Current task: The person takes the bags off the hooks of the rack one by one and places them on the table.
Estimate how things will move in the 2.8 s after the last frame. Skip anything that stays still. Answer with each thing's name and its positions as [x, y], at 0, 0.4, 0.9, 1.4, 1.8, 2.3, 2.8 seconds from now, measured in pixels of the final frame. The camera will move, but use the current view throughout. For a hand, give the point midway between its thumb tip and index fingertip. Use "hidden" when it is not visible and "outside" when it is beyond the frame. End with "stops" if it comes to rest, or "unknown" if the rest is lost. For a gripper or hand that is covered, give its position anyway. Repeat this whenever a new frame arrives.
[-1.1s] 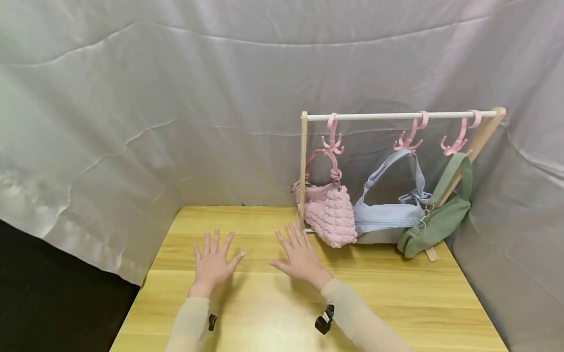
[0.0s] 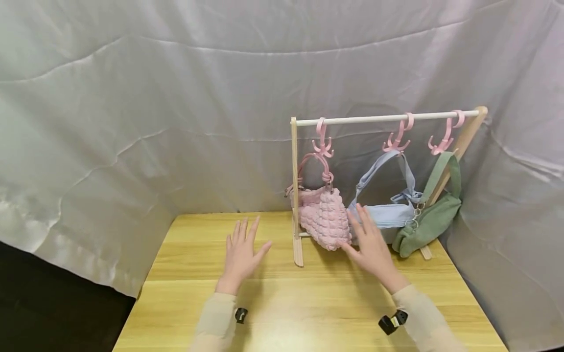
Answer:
left hand: [266, 229] [280, 216] [290, 192] unknown
right hand: [345, 226] [382, 207] [411, 175] [438, 141] [484, 109] [492, 103] [483, 102]

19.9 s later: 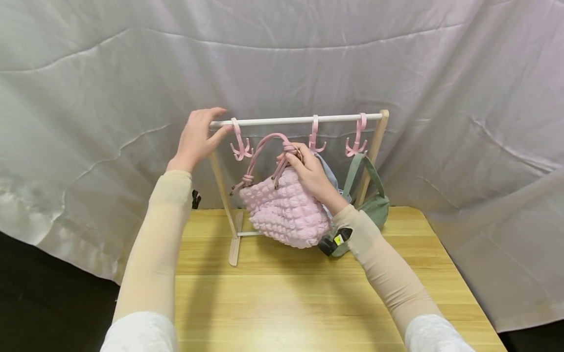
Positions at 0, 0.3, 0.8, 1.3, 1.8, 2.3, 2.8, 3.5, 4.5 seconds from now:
pink quilted handbag: [287, 210] [288, 210] [286, 211] [286, 212] [286, 213] [287, 214] [283, 214] [271, 213] [250, 216]
left hand: [229, 119] [223, 122] [220, 152] [232, 173] [243, 182] [247, 184] [241, 184] [221, 180] [198, 181]
right hand: [287, 151] [289, 152] [287, 153] [285, 154] [283, 156] [282, 157] [282, 157] [286, 162] [278, 174]

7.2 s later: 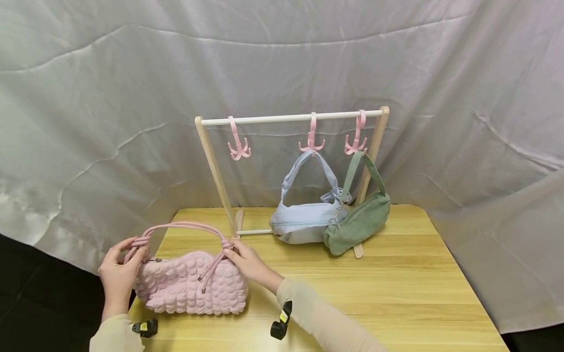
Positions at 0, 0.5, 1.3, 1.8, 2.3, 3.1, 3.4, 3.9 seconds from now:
pink quilted handbag: [192, 285] [194, 288] [199, 288] [201, 287] [203, 285] stops
left hand: [142, 243] [148, 243] [158, 242] [163, 237] [169, 234] stops
right hand: [225, 247] [227, 249] [237, 251] [241, 247] [241, 244] [243, 244] [242, 244] [239, 246]

